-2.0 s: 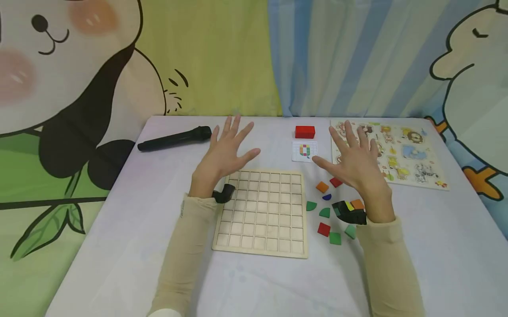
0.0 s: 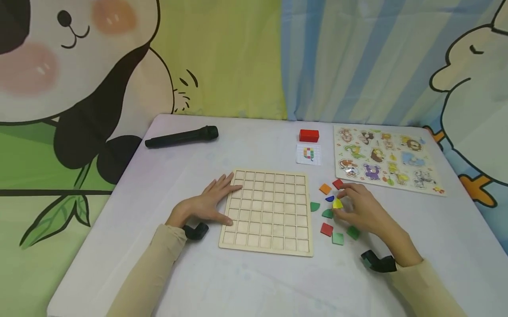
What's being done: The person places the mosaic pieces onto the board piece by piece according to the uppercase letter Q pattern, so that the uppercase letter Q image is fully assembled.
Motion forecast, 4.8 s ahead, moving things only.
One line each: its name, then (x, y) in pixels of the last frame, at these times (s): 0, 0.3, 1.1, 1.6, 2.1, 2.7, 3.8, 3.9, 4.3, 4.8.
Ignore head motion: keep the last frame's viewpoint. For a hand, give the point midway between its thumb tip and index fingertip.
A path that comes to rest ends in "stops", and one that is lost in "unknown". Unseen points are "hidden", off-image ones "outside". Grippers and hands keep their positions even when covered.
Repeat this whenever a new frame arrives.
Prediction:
yellow quarter-circle tile: (337, 203) (304, 189) (258, 184) stops
right hand: (335, 207) (302, 192) (258, 186) (259, 186) (259, 188) (261, 187) (327, 189) (328, 190) (327, 192) (322, 193)

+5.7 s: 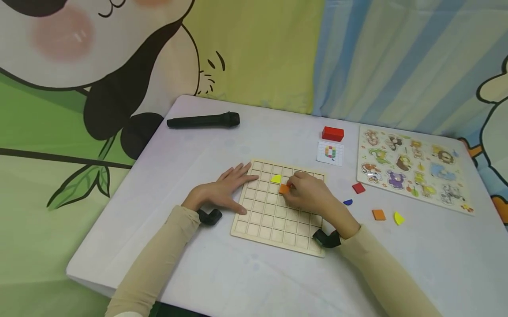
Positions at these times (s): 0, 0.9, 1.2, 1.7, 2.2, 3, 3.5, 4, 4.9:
orange square tile: (284, 189) (273, 187) stops
right hand: (285, 192) (274, 192) (274, 193) (274, 192) (273, 190) (274, 190) (274, 190) (298, 190) (376, 214)

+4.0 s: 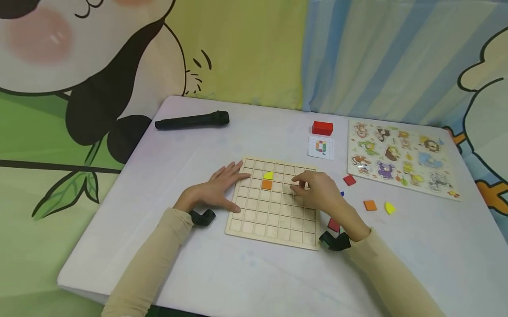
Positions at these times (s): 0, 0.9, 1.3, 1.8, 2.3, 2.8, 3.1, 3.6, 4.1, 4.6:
orange square tile: (370, 205) (371, 204) (374, 204) (374, 204) (359, 199) (327, 195) (306, 192) (271, 193) (266, 193) (264, 193)
right hand: (291, 186) (367, 206) (374, 208) (376, 211) (360, 204) (329, 199) (306, 196) (272, 197) (266, 197) (265, 199)

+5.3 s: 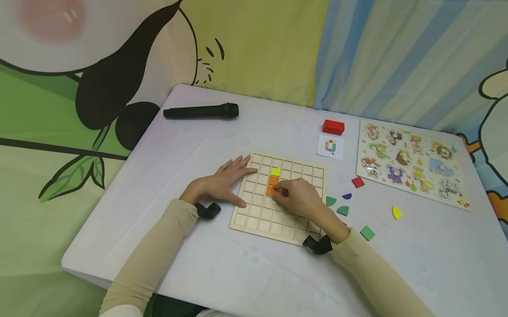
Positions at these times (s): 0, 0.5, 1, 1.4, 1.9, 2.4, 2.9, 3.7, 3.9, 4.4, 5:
green quarter-circle tile: (331, 201) (331, 201) (331, 201) (331, 200) (331, 201) (333, 203) (334, 201) (322, 199) (310, 199) (283, 202) (270, 201)
right hand: (271, 195) (272, 195) (294, 201) (326, 204) (330, 206) (333, 206) (334, 207) (322, 205) (310, 205) (283, 207) (270, 205)

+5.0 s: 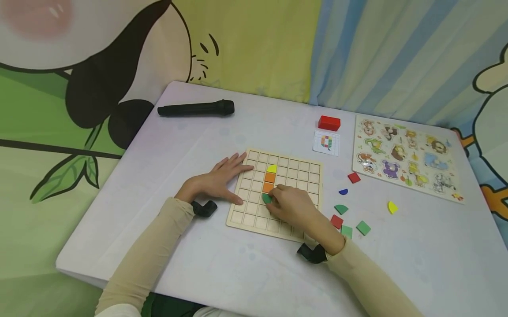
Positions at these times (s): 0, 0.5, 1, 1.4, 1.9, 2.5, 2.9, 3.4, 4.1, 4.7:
red square tile: (354, 178) (354, 178) (354, 178) (354, 178) (354, 178) (354, 178) (354, 177) (354, 177) (334, 178) (311, 175)
right hand: (266, 202) (265, 202) (267, 201) (270, 202) (294, 204) (350, 195) (354, 186) (354, 183) (336, 183) (311, 179)

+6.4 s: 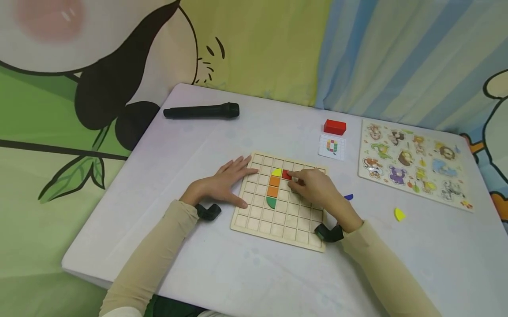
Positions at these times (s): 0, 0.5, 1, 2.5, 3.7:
yellow quarter-circle tile: (399, 214) (399, 214) hidden (392, 213) (366, 197)
right hand: (286, 179) (307, 187) (356, 199) (397, 213) (364, 202)

